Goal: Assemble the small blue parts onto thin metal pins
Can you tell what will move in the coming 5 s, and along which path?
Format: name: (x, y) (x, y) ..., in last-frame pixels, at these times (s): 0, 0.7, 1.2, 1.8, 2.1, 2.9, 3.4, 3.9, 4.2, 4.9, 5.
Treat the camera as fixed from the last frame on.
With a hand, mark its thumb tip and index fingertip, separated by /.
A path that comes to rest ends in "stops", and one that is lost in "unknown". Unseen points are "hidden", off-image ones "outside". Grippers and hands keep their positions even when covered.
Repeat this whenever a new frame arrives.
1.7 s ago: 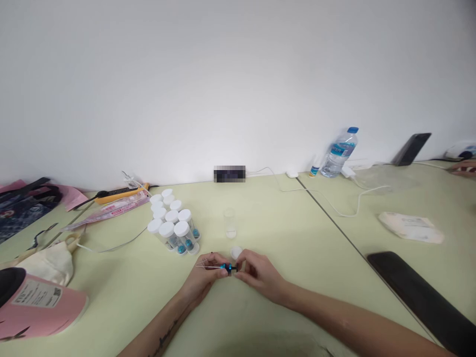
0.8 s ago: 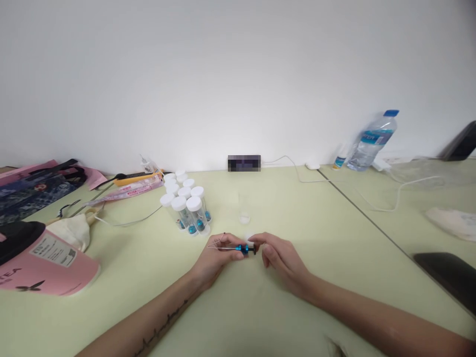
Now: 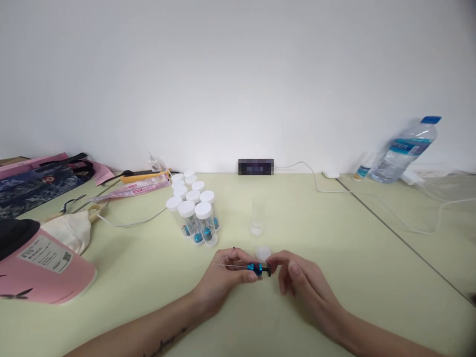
blue and black knobbed assembly with thin metal pins: (256, 268) (259, 281) (256, 273) (255, 269) (258, 277) (258, 280) (257, 277) (256, 275) stops
left hand: (258, 278)/(255, 266) (263, 294)/(259, 277) (259, 283)/(256, 270) (257, 278)/(253, 266) (261, 288)/(257, 273) (261, 292)/(257, 276) (260, 288)/(256, 274) stops
right hand: (288, 261)/(269, 270) (272, 276)/(277, 298) (281, 266)/(270, 282) (286, 267)/(265, 266) (279, 269)/(271, 284) (273, 282)/(277, 296) (270, 284)/(272, 286) (268, 284)/(271, 279) (273, 275)/(275, 287) (270, 281)/(269, 275) (270, 282)/(271, 281)

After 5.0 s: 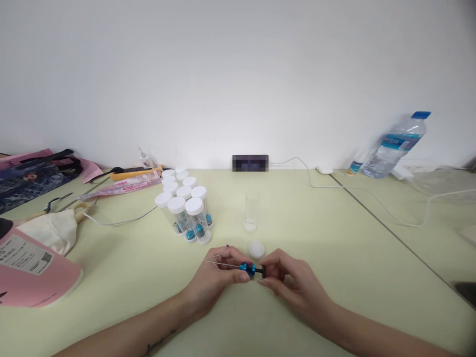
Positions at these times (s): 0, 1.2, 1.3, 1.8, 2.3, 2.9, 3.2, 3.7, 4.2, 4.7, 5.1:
right hand: (263, 276)/(264, 275) (281, 259)/(261, 266) (280, 260)/(262, 269) (263, 274)/(262, 274) (262, 276)/(268, 285) (261, 281)/(264, 278) (261, 281)/(267, 282) (262, 282)/(264, 276) (263, 277)/(263, 272) (261, 276)/(268, 286) (261, 278)/(270, 288)

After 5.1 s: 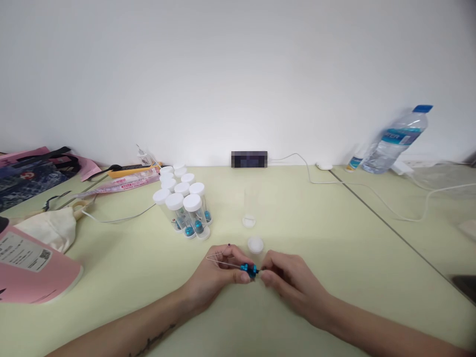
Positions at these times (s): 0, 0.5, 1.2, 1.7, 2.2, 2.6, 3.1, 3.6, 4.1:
right hand: (260, 273)/(269, 282) (258, 274)/(269, 279) (260, 270)/(268, 278) (260, 270)/(265, 274) (259, 271)/(262, 266) (258, 272)/(265, 272) (259, 274)/(263, 270) (257, 275)/(266, 277) (258, 272)/(270, 284)

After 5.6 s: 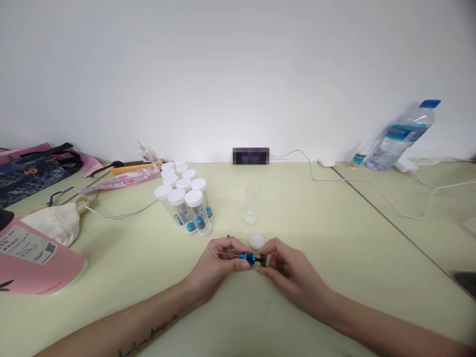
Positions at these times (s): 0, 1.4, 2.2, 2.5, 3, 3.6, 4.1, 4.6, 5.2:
right hand: (261, 266)/(263, 264) (260, 268)/(271, 279) (261, 264)/(263, 265) (261, 262)/(269, 278) (260, 266)/(269, 274) (266, 257)/(263, 263) (269, 250)/(265, 267) (276, 241)/(263, 245) (279, 163)/(260, 160)

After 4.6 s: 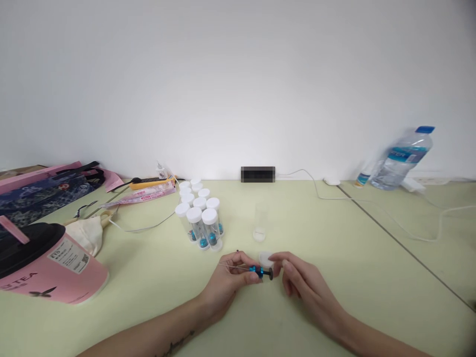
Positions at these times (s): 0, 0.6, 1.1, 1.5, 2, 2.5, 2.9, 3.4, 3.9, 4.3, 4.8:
left hand: (262, 279)/(258, 271) (264, 280)/(258, 272) (264, 279)/(258, 271) (255, 268)/(252, 262) (256, 270)/(252, 264) (256, 270)/(251, 265) (255, 269)/(251, 265) (256, 270)/(252, 265) (260, 278)/(256, 270) (257, 273)/(253, 266) (257, 272)/(253, 265)
right hand: (285, 261)/(273, 265) (285, 183)/(267, 179) (288, 196)/(273, 189) (289, 233)/(281, 230) (268, 274)/(261, 268) (268, 279)/(263, 262) (270, 274)/(265, 266) (270, 271)/(265, 267) (273, 276)/(275, 277) (281, 281)/(265, 266) (287, 283)/(266, 263)

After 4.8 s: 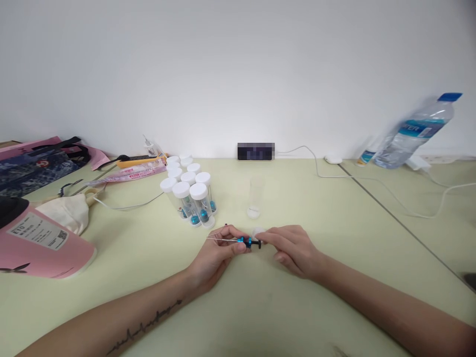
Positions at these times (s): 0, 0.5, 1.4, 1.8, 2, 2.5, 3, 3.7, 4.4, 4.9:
right hand: (280, 257)/(257, 239) (281, 254)/(258, 238) (278, 254)/(256, 237) (278, 253)/(258, 238) (276, 251)/(258, 239) stops

